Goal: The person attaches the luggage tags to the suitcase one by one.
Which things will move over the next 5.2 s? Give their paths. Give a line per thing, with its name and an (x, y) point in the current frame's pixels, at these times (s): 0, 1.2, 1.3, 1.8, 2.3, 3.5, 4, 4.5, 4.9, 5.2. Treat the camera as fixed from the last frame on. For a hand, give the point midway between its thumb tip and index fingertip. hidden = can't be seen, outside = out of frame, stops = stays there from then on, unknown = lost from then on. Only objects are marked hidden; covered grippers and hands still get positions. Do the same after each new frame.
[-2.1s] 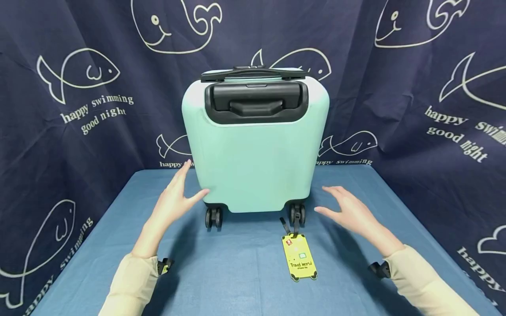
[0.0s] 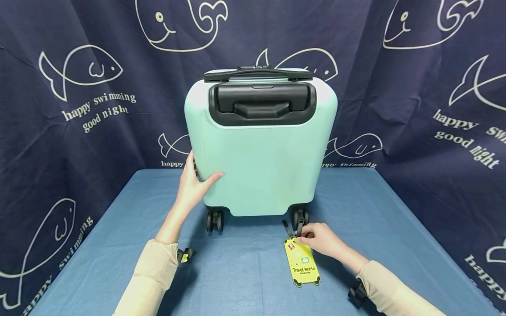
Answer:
yellow luggage tag with black strap: (301, 262) (304, 267) (304, 266) (307, 257) (311, 243) (314, 215) (312, 199) (312, 191) (314, 187) (315, 182)
right hand: (303, 242) (305, 242) (307, 243) (312, 238) (317, 224) (322, 196) (326, 180) (325, 177) (325, 170) (326, 163)

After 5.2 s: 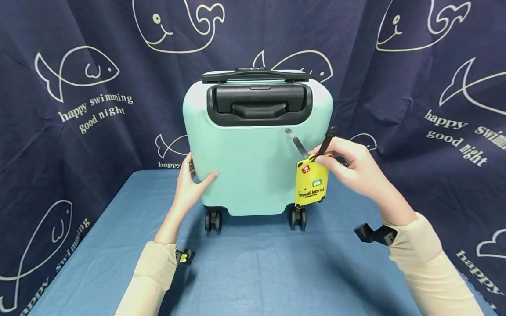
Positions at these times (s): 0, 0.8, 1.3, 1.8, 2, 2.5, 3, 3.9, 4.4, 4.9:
yellow luggage tag with black strap: (311, 181) (311, 156) (313, 137) (310, 125) (308, 121) (298, 113) (288, 106) (290, 102) (287, 100) (280, 102)
right hand: (322, 162) (325, 130) (328, 110) (319, 93) (316, 88) (303, 82) (294, 74) (287, 72) (282, 74) (275, 70)

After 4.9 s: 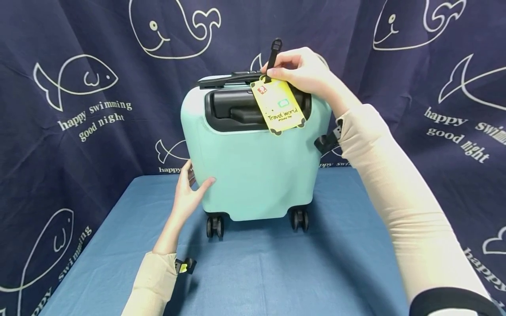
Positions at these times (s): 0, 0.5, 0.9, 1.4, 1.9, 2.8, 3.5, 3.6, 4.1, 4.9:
left hand: (207, 167) (207, 167) (206, 168) (199, 165) (188, 140) (196, 96) (222, 71) (226, 69) (244, 62) (248, 66)

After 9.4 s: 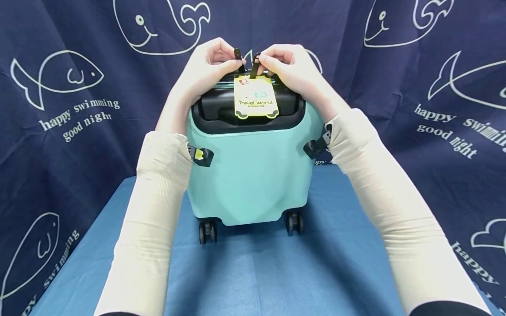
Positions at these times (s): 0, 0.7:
right hand: (263, 62) (255, 52)

